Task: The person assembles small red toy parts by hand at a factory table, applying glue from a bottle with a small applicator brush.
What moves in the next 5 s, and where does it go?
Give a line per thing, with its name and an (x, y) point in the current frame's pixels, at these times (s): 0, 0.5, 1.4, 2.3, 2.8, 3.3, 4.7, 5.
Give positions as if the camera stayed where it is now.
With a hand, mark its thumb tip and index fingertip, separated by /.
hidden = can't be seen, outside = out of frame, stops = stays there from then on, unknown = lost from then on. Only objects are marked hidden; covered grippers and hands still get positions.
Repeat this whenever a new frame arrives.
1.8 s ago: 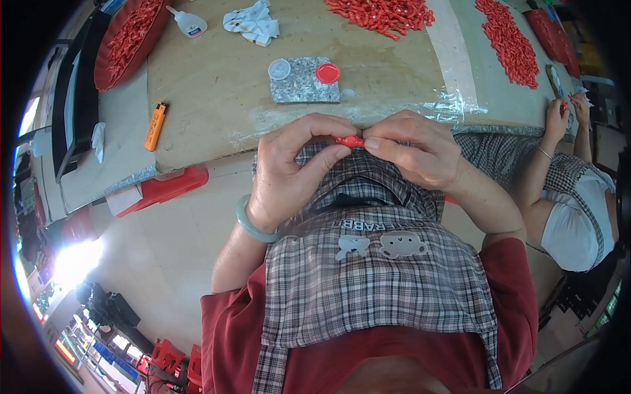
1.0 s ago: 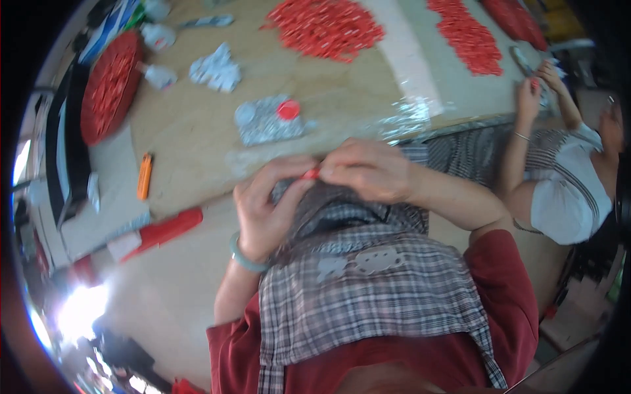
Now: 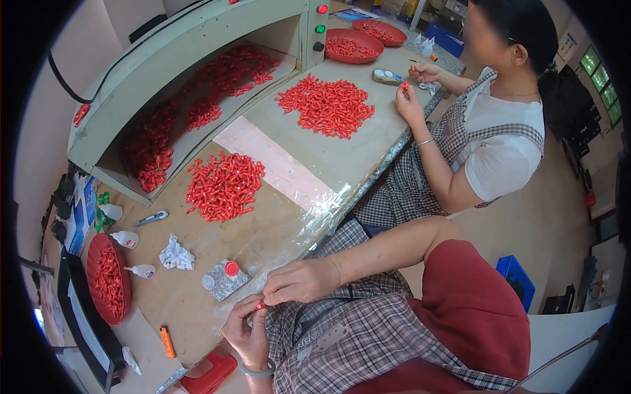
small red toy figure: (260, 305) (261, 303) (270, 301) (270, 299) (269, 299) (268, 299) (258, 293) (259, 292)
right hand: (281, 305)/(275, 302) (282, 302)/(275, 298) (284, 294)/(274, 295) (283, 294)/(273, 295) (282, 292)/(272, 295) (281, 291)/(271, 294) (272, 287)/(254, 275) (272, 288)/(256, 279)

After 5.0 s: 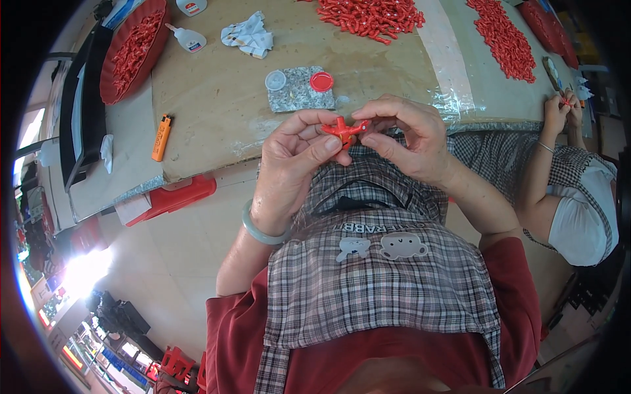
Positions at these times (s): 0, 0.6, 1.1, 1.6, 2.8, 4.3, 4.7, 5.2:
small red toy figure: (344, 132) (345, 142) (346, 141) (348, 142) (358, 138) (154, 73) (130, 48) hidden
left hand: (335, 139)/(337, 116) (344, 153)/(342, 129) (346, 157)/(345, 129) (348, 154)/(348, 126) (342, 143)/(346, 120) (160, 79)/(153, 66) (130, 50)/(124, 47) (115, 91)/(107, 91)
right hand: (363, 138)/(356, 114) (364, 147)/(367, 135) (365, 147)/(367, 133) (370, 142)/(369, 131) (373, 131)/(373, 118) (399, 89)/(392, 87) (425, 84)/(420, 81) (392, 81)/(394, 77)

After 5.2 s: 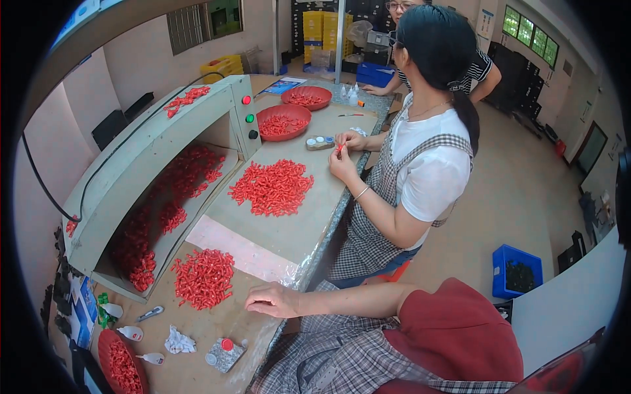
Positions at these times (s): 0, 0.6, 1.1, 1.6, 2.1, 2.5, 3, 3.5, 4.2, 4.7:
red scalloped bowl of toy figures: (121, 364) (121, 364) (119, 355) (118, 370) (95, 381) (259, 309) (405, 275) (461, 235) (462, 219) (469, 204)
right hand: (252, 309)/(251, 306) (252, 309)/(253, 305) (249, 312)/(251, 308) (248, 311)/(247, 307) (248, 307)/(244, 304) (337, 228)/(287, 246) (502, 210)/(449, 210) (512, 198)/(494, 202) (499, 221)/(492, 217) (504, 215)/(497, 211)

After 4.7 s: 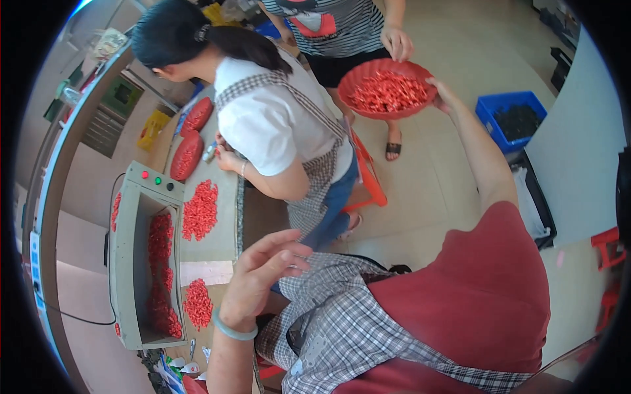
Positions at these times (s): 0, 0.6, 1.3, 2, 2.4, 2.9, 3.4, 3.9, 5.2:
red scalloped bowl of toy figures: (387, 90) (384, 96) (380, 101) stops
left hand: (289, 253)/(297, 233) (305, 287)/(312, 270) (301, 285)/(309, 274) unknown

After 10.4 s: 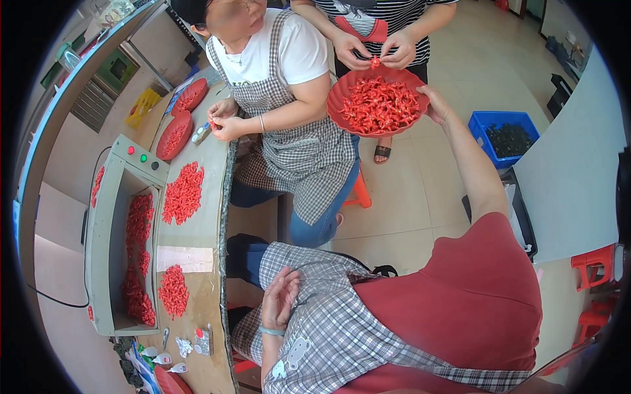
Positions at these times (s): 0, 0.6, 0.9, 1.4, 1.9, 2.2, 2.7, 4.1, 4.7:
red scalloped bowl of toy figures: (378, 101) (377, 102) (378, 103) (391, 102) (384, 96) (388, 109) (318, 191) outside (148, 377)
left hand: (281, 277)/(288, 268) (281, 277)/(288, 268) (281, 277)/(289, 267) (284, 274)/(292, 264) (283, 274)/(291, 264) (283, 276)/(291, 266) (273, 276)/(286, 263) outside (161, 376)/(149, 373)
right hand: (417, 87)/(411, 87) (419, 83)/(408, 85) (418, 85)/(408, 85) (427, 87)/(417, 85) (426, 81)/(418, 81) (428, 90)/(420, 87) (346, 132)/(330, 134) (186, 261)/(194, 269) (185, 271)/(184, 275)

